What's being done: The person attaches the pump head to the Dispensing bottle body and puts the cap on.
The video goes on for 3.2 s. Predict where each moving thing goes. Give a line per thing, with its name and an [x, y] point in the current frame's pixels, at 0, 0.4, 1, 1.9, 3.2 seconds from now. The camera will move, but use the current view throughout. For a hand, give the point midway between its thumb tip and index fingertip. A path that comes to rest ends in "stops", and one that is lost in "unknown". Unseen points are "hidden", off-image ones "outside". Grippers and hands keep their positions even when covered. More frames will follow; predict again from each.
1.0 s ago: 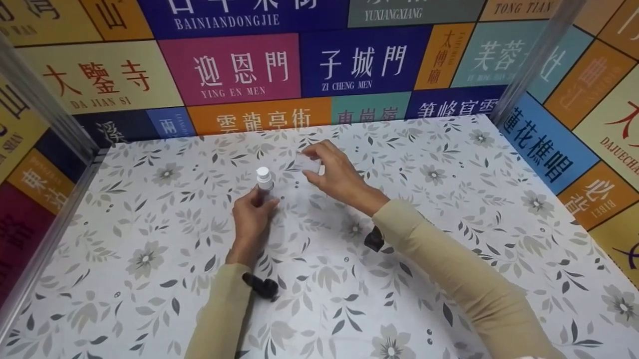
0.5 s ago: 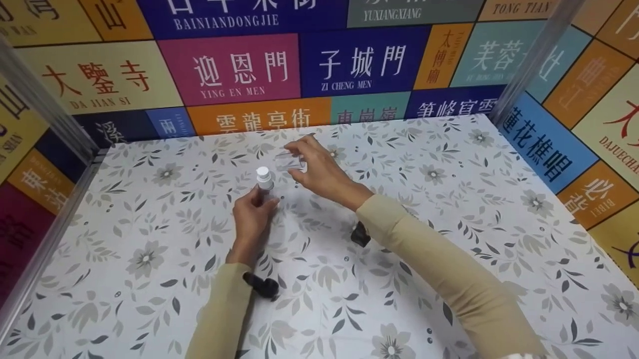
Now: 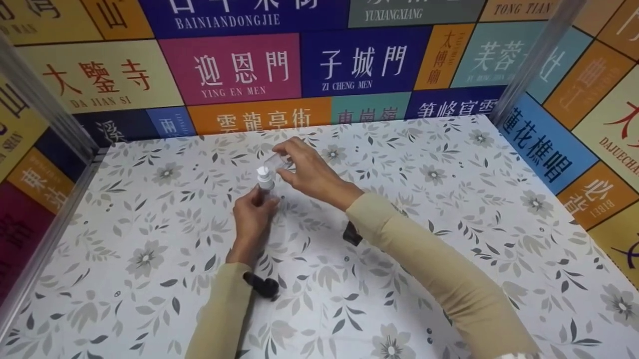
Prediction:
clear plastic cap: [277, 164] [268, 163] [263, 168] [263, 175] [263, 178]
right hand: [281, 156] [272, 149] [266, 159] [265, 168] [267, 171]

